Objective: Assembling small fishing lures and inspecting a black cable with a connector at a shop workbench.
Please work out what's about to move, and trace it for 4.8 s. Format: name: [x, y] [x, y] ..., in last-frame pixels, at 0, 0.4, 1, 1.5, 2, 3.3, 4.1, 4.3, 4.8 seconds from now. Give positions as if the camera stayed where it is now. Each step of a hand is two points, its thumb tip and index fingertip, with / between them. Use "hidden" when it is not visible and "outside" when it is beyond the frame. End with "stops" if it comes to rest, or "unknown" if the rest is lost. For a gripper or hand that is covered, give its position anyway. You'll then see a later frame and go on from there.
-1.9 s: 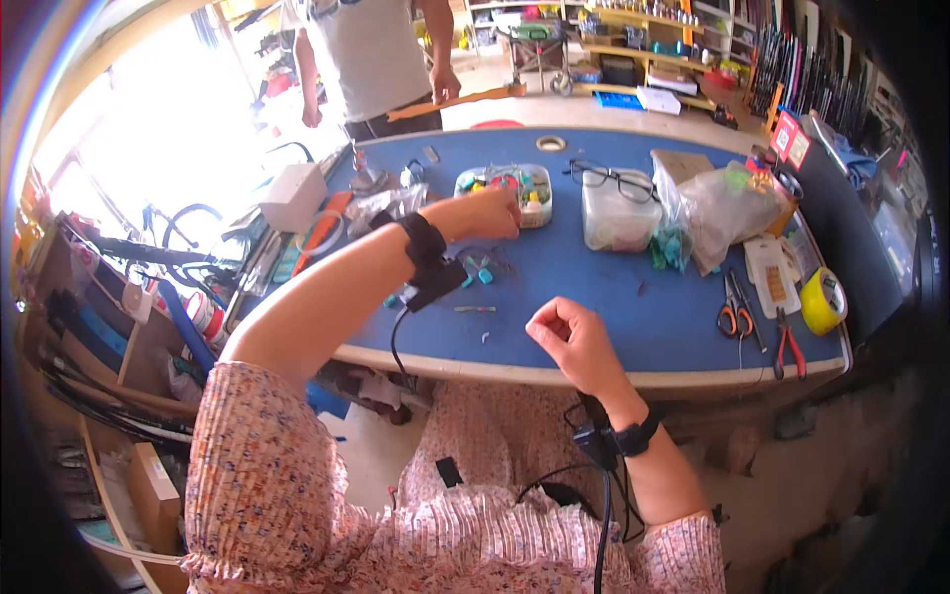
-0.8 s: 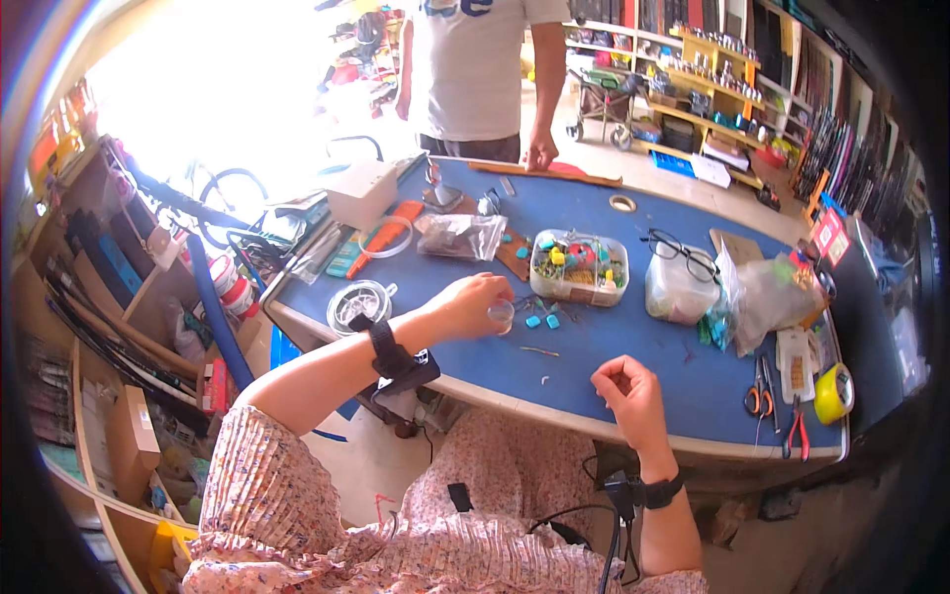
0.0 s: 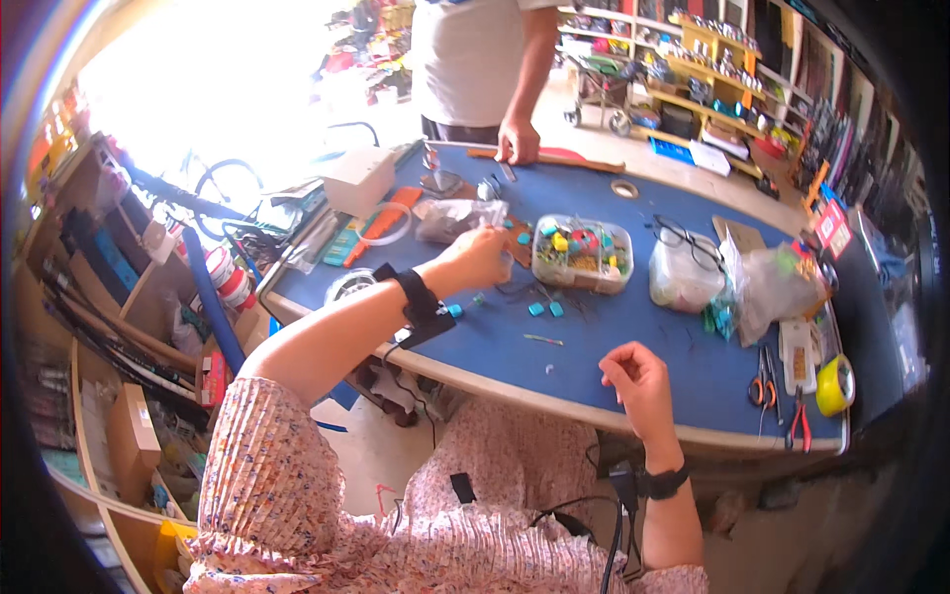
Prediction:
left hand: [503, 270]/[505, 250] [504, 261]/[507, 240] [508, 274]/[519, 251] [554, 268]/[570, 265] [554, 282]/[571, 271] [568, 283]/[585, 274] [549, 282]/[572, 282] [554, 272]/[584, 264] [568, 261]/[573, 260]
right hand: [605, 361]/[607, 366] [601, 364]/[603, 369] [598, 368]/[599, 370] [594, 371]/[600, 375] [592, 372]/[598, 375] [594, 377]/[600, 380] [605, 384]/[611, 381] stops

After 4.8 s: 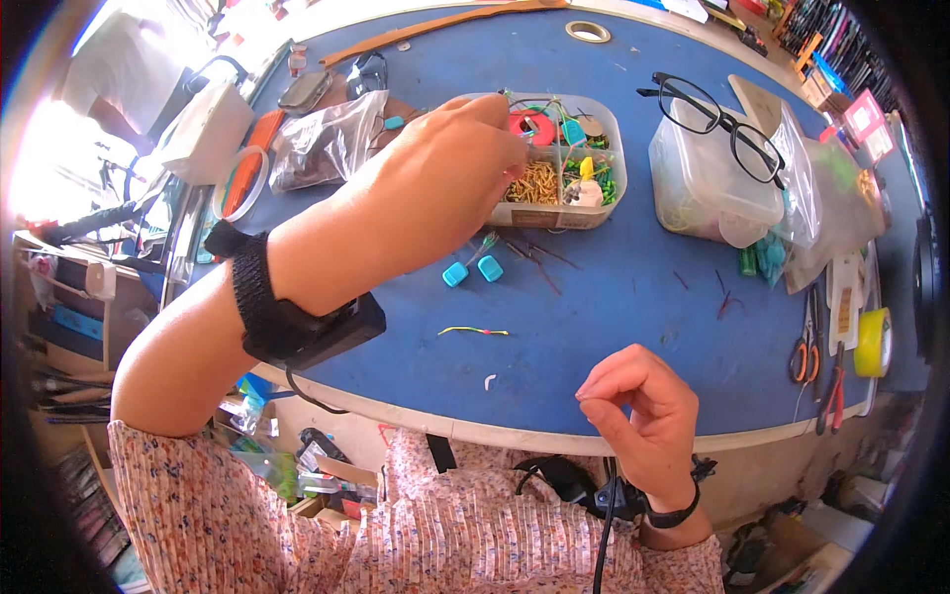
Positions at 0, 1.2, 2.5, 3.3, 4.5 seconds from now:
bunch of small metal fishing fittings: hidden [494, 174] [521, 316] stops
left hand: [495, 172]/[506, 166] [497, 171]/[490, 163] [510, 298]/[516, 284] [538, 286]/[531, 274] [467, 156]/[487, 165]
right hand: [582, 402]/[592, 400] [574, 391]/[582, 389] [620, 354]/[617, 350] [609, 354]/[607, 353] [597, 365]/[598, 362]

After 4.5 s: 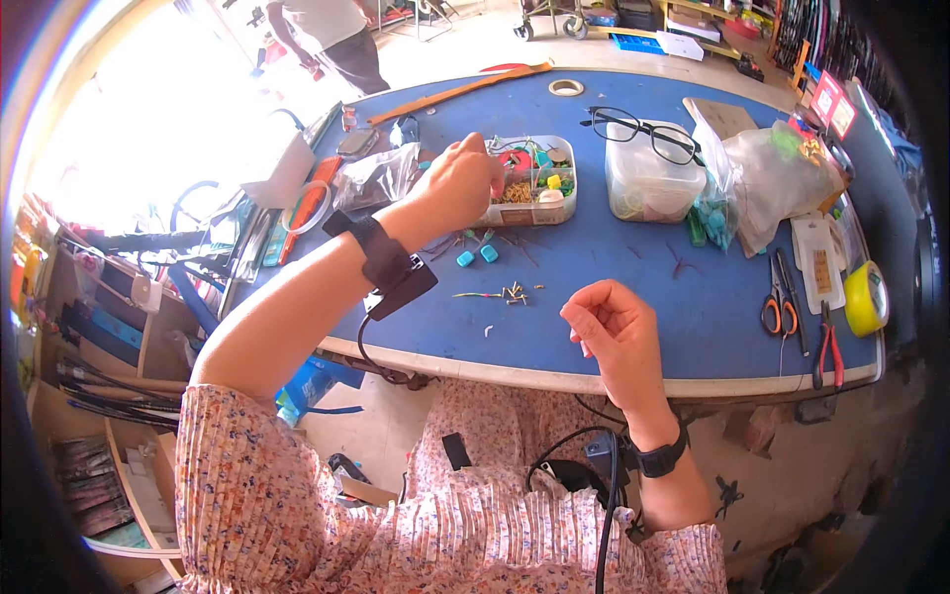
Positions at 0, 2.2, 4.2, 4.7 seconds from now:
left hand: [477, 187]/[491, 193] [507, 201]/[507, 197] [521, 289]/[516, 280] [519, 285]/[511, 280]

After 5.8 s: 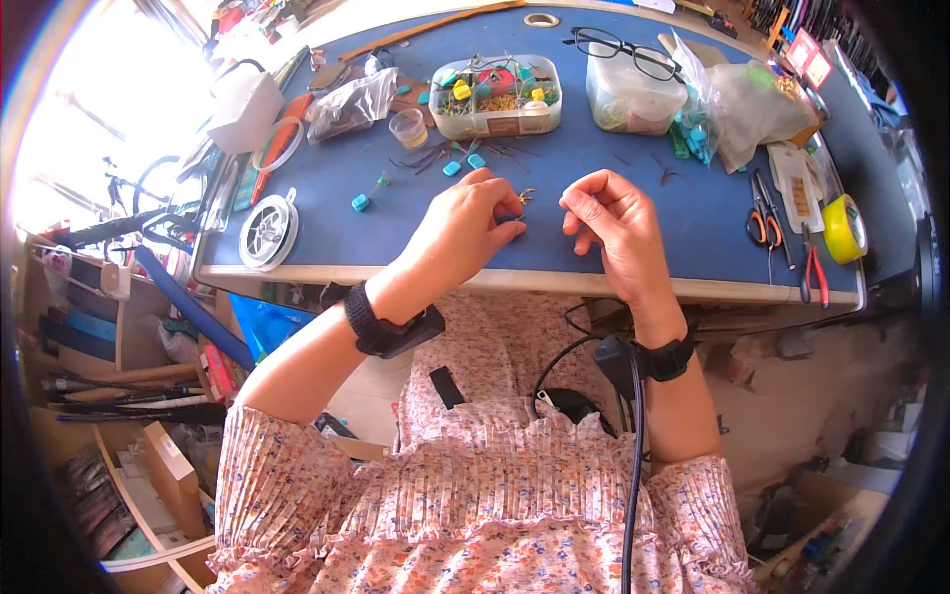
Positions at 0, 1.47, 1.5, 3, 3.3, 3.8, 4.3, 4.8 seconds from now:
left hand: [519, 224]/[511, 211] [456, 204]/[463, 198] [456, 205]/[463, 199] [470, 219]/[466, 212] [475, 223]/[471, 215] [476, 221]/[475, 224] [185, 254]/[192, 228] [109, 344]/[102, 325]
right hand: [572, 191]/[569, 196] [490, 231]/[502, 226] [490, 231]/[502, 226] [495, 221]/[499, 219] [497, 214]/[497, 212] [494, 219]/[495, 221] [538, 229]/[533, 231] [560, 252]/[557, 251]

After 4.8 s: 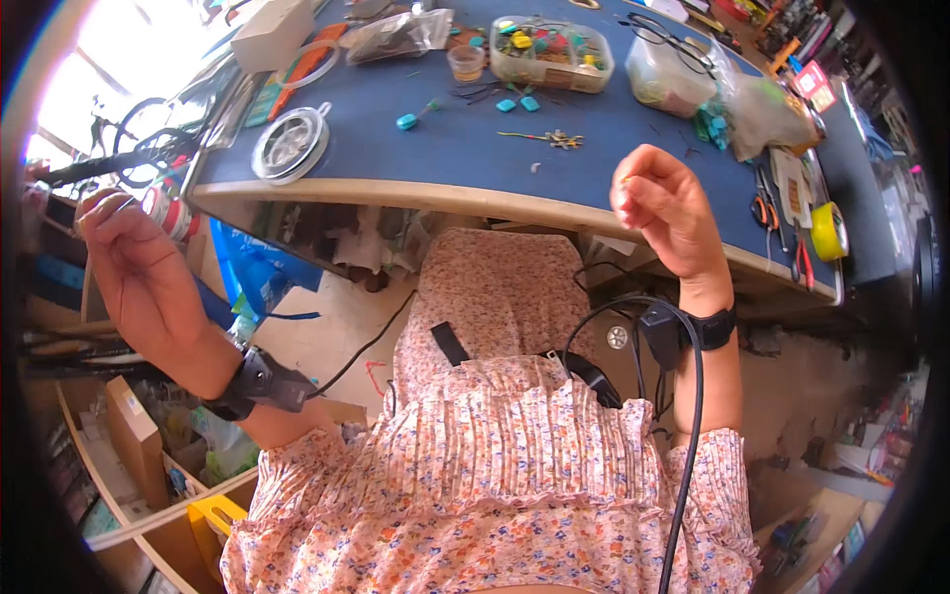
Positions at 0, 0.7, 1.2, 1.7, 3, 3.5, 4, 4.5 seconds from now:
black cable: [698, 386] [698, 386] [673, 413] [687, 433] [657, 429] [683, 406] [757, 524] [769, 448]
left hand: [87, 239]/[83, 215] [488, 317]/[470, 324] [639, 433]/[633, 418] [667, 454]/[657, 439] [467, 199]/[469, 204] [422, 249]/[419, 249] [404, 267]/[394, 269] [413, 279]/[408, 279]
right hand: [630, 183]/[622, 184] [599, 324]/[567, 299] [608, 319]/[565, 289] [620, 62]/[599, 57] unknown

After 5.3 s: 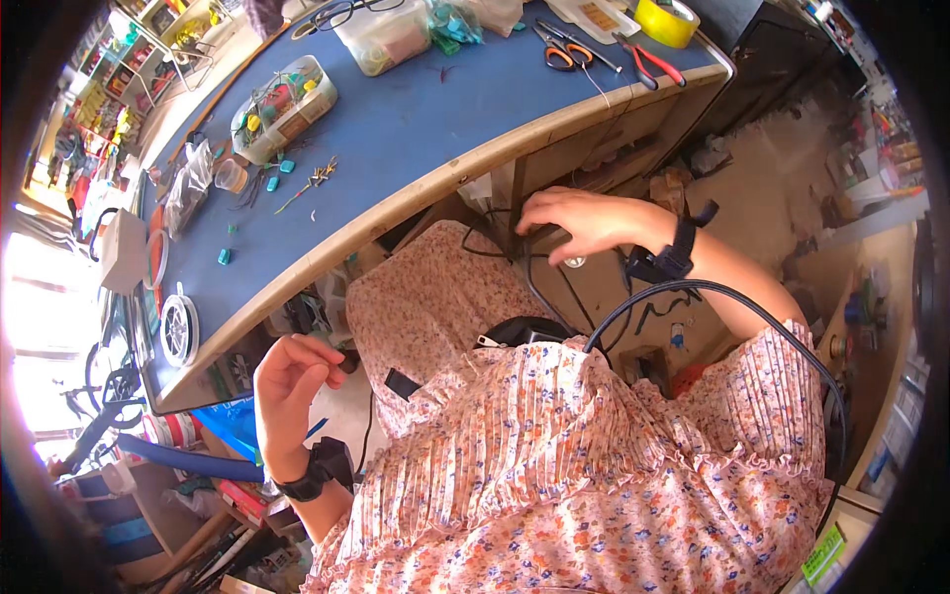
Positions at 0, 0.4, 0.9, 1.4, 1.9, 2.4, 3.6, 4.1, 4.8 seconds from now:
black cable: [750, 304] [750, 304] [750, 304] [750, 304] [733, 293] [754, 263] [718, 336] stops
blue binder clip: hidden hidden [620, 369] [620, 369] [620, 369] [620, 369] [624, 363] [649, 340] [681, 294]
left hand: [325, 367]/[318, 367] [330, 367]/[325, 368] [318, 369]/[314, 371] [344, 368]/[339, 370] [489, 455]/[488, 449] [388, 553]/[415, 550] [394, 528]/[403, 518] [389, 511]/[400, 505] [380, 491]/[389, 478]
right hand: [551, 259]/[526, 231] [679, 277]/[662, 259] [732, 104]/[719, 92] [465, 54]/[448, 53] [603, 357]/[577, 356] [664, 280]/[628, 286] [596, 391]/[617, 383] [622, 343]/[664, 338] [672, 293]/[684, 297]

